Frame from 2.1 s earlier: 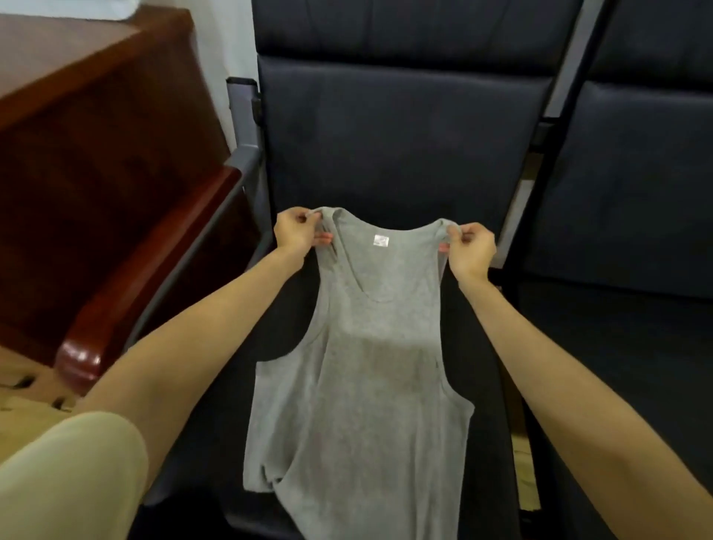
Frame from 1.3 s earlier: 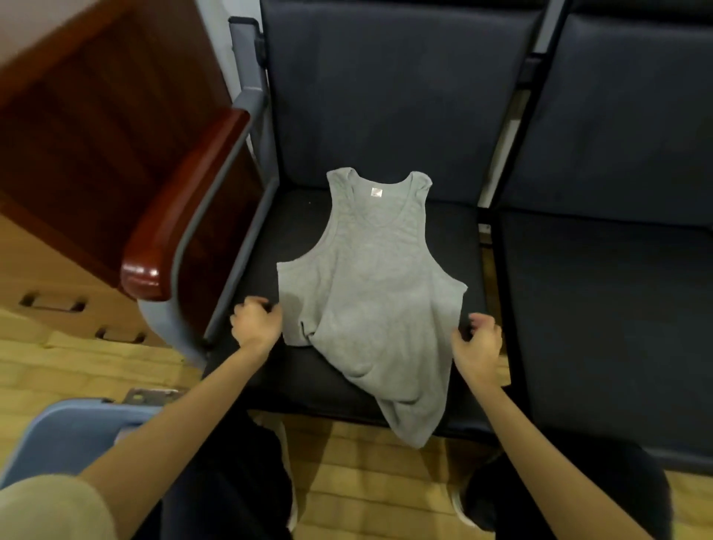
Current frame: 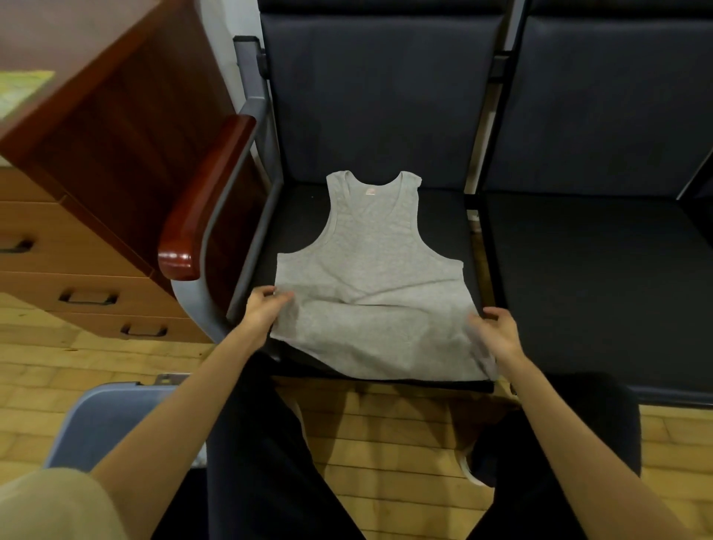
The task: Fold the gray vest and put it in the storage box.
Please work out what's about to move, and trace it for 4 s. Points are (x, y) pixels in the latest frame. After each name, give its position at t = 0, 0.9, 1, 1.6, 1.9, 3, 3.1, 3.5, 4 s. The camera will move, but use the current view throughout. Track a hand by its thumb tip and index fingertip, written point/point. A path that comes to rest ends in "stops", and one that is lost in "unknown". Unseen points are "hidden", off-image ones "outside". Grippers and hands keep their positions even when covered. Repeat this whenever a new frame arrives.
gray vest: (377, 289) (383, 290) (383, 295) (377, 303) (373, 292) (372, 289) (372, 289) (372, 279) (376, 269)
left hand: (292, 291)/(278, 291) (283, 270)/(282, 274) (274, 282)/(275, 286) (257, 347)/(247, 324) (321, 300)/(314, 276) (339, 180)/(334, 166) (338, 176)/(334, 164) (339, 174)/(335, 170) (326, 136)/(330, 128)
right hand: (470, 317)/(484, 311) (499, 304)/(499, 309) (508, 307)/(508, 310) (485, 403)/(492, 393) (431, 305)/(440, 279) (417, 185)/(422, 175) (417, 178)/(421, 166) (419, 177)/(415, 177) (442, 140)/(437, 133)

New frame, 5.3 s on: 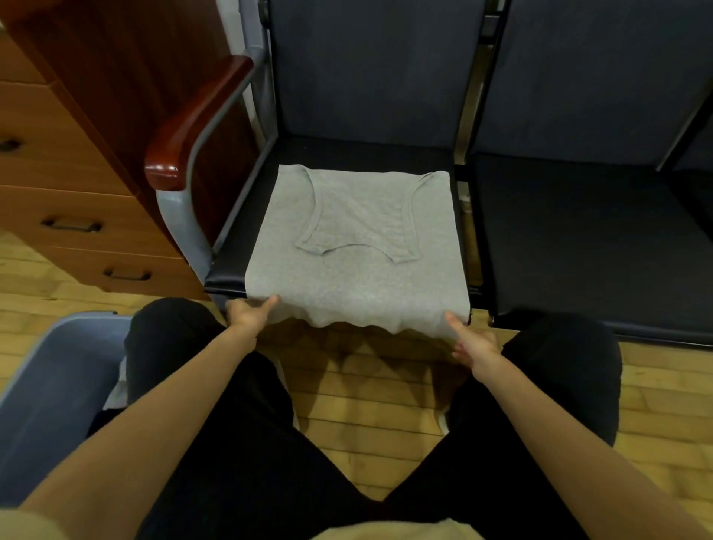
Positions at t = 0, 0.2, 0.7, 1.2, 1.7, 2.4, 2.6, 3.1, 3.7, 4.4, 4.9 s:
gray vest: (359, 251) (359, 253) (362, 260) (365, 223) (363, 211) (370, 202) (361, 205) (364, 205) (364, 240) (338, 233) (344, 230)
left hand: (278, 296)/(248, 303) (272, 308)/(255, 303) (254, 281)/(246, 286) (245, 199)/(249, 201) (268, 148)/(272, 147) (361, 184)/(364, 178) (430, 239)/(430, 223) (411, 258)/(411, 258) (366, 305)/(365, 306) (316, 261)/(309, 263) (351, 292)/(350, 270)
right hand: (445, 312)/(459, 328) (434, 323)/(451, 329) (457, 315)/(463, 316) (475, 226)/(469, 219) (454, 172)/(447, 171) (438, 172)/(434, 160) (433, 183)/(437, 169) (444, 207)/(449, 202) (461, 238)/(454, 232) (381, 205)/(393, 207) (390, 243)/(383, 240)

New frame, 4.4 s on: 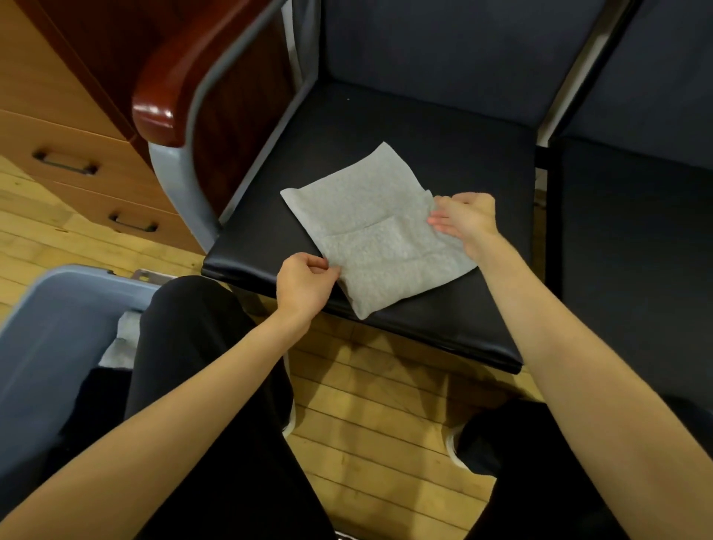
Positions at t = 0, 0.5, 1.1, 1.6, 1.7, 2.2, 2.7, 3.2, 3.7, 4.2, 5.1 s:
gray vest: (373, 232) (380, 231) (405, 288) (390, 257) (386, 250) (382, 250) (391, 262) (269, 201) outside (70, 442) (100, 507)
left hand: (339, 263)/(331, 264) (376, 313)/(380, 283) (364, 319)/(374, 318) (320, 223)/(328, 229) (320, 211)/(327, 220) (334, 196)/(319, 203) (347, 223)/(324, 240) (179, 125)/(159, 145) outside outside outside
right hand: (435, 199)/(448, 202) (438, 256)/(428, 246) (475, 344)/(481, 343) (450, 213)/(453, 231) (447, 205)/(450, 222) (433, 209)/(450, 218) (437, 229)/(462, 240) (329, 130)/(359, 134) outside (92, 430)/(116, 381) (73, 492)/(98, 437)

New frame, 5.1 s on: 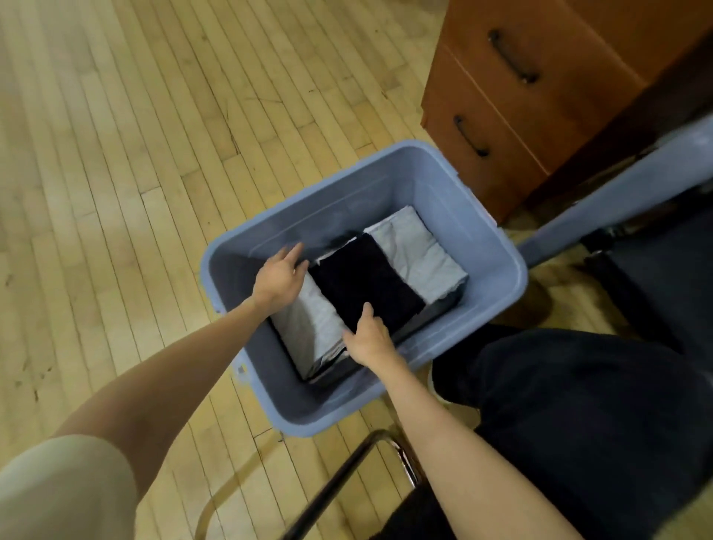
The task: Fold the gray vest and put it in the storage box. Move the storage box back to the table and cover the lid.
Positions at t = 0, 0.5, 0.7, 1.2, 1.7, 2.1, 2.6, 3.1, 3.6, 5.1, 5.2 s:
blue-gray plastic storage box: (362, 289) (362, 289) (362, 289) (362, 289) (362, 289) (367, 290) (372, 287) (373, 284) (378, 251) hidden hidden
left hand: (305, 261)/(300, 242) (387, 222)/(365, 193) (424, 220)/(398, 194) (428, 229)/(405, 213) (339, 277)/(307, 275) (257, 311)/(228, 314) (258, 318)/(228, 334) (218, 307)/(225, 341) (19, 245)/(54, 326) unknown
right hand: (346, 327)/(370, 299) (482, 233)/(524, 195) (518, 217)/(556, 181) (510, 234)/(523, 211) (462, 236)/(474, 213) (424, 211)/(440, 188) (448, 214)/(461, 178) (454, 182)/(457, 155) outside unknown

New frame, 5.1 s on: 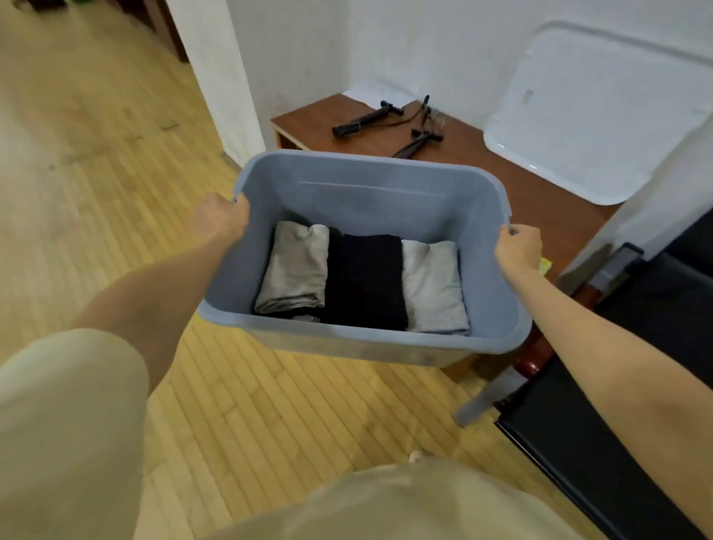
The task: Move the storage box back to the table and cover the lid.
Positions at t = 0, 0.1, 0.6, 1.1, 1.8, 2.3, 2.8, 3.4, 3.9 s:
blue-gray plastic storage box: (368, 258) (380, 244) (461, 208) (506, 186) (515, 177) stops
left hand: (243, 195)/(229, 218) (259, 171)/(240, 190) (367, 121)/(352, 140) (439, 91)/(422, 107) (467, 84)/(455, 97) (465, 86)/(453, 100) (502, 78)/(499, 61) (580, 49)/(584, 28) (588, 50)/(597, 29)
right hand: (508, 231)/(510, 245) (528, 220)/(530, 232) (630, 198)/(632, 210) (659, 190)/(651, 196) (646, 173)/(640, 175) (649, 172)/(637, 179) (623, 149)/(664, 146) (653, 76)/(691, 51) (647, 64)/(678, 56)

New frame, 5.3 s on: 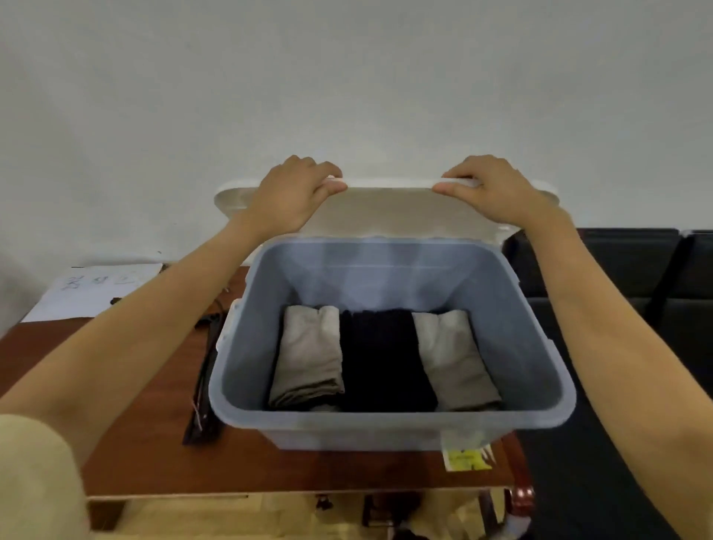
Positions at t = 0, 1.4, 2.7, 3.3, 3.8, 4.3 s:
white plastic box lid: (388, 206) (394, 333) (388, 328) (393, 331) (389, 331) (382, 332)
left hand: (340, 178)/(337, 171) (360, 421)/(335, 389) (250, 325)/(236, 342) (245, 329)/(237, 348) (241, 328)/(226, 352) (344, 285)/(323, 260)
right hand: (434, 183)/(439, 184) (456, 434)/(467, 401) (247, 266)/(253, 255) (231, 288)/(246, 264) (241, 283)/(249, 261) (422, 275)/(432, 251)

